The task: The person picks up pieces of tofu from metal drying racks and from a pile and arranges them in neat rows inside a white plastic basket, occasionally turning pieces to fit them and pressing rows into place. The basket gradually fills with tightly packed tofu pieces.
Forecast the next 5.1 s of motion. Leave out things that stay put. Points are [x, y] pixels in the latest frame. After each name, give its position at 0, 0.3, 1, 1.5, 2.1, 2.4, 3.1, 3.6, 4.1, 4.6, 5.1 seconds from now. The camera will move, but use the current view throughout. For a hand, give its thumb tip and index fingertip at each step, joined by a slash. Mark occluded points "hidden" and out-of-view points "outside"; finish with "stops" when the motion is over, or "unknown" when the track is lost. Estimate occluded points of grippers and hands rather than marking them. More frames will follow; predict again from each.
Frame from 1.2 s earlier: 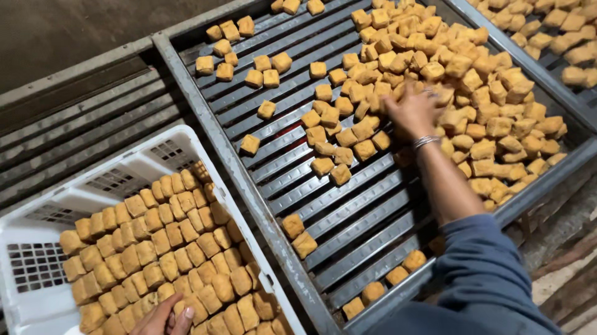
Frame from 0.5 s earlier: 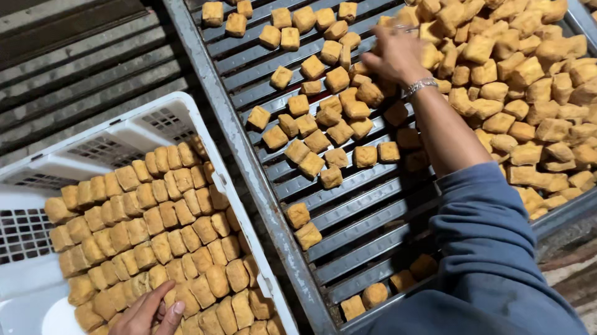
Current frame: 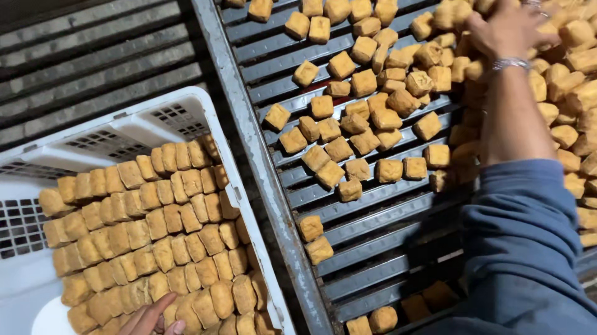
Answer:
row of fried tofu cubes: hidden hidden hidden hidden [524, 201] [516, 198] [504, 198] [497, 171] [484, 151] [467, 151] [418, 159]
left hand: [190, 312]/[174, 287] [193, 306]/[178, 276] [183, 282]/[160, 254] [177, 284]/[155, 256] [178, 292]/[159, 256] [183, 291]/[163, 254] [182, 285]/[156, 244] [184, 287]/[157, 251] [173, 295]/[149, 262] [157, 304]/[157, 277] [164, 301]/[155, 268]
right hand: [471, 17]/outside [342, 14]/outside [354, 167]/[375, 124] [452, 179]/[490, 156] [534, 201]/[531, 185] [511, 209]/[510, 194] [477, 211]/[505, 196] [478, 184]/[513, 165] [465, 167]/[501, 136] [442, 165]/[491, 136] [400, 178]/[424, 150]

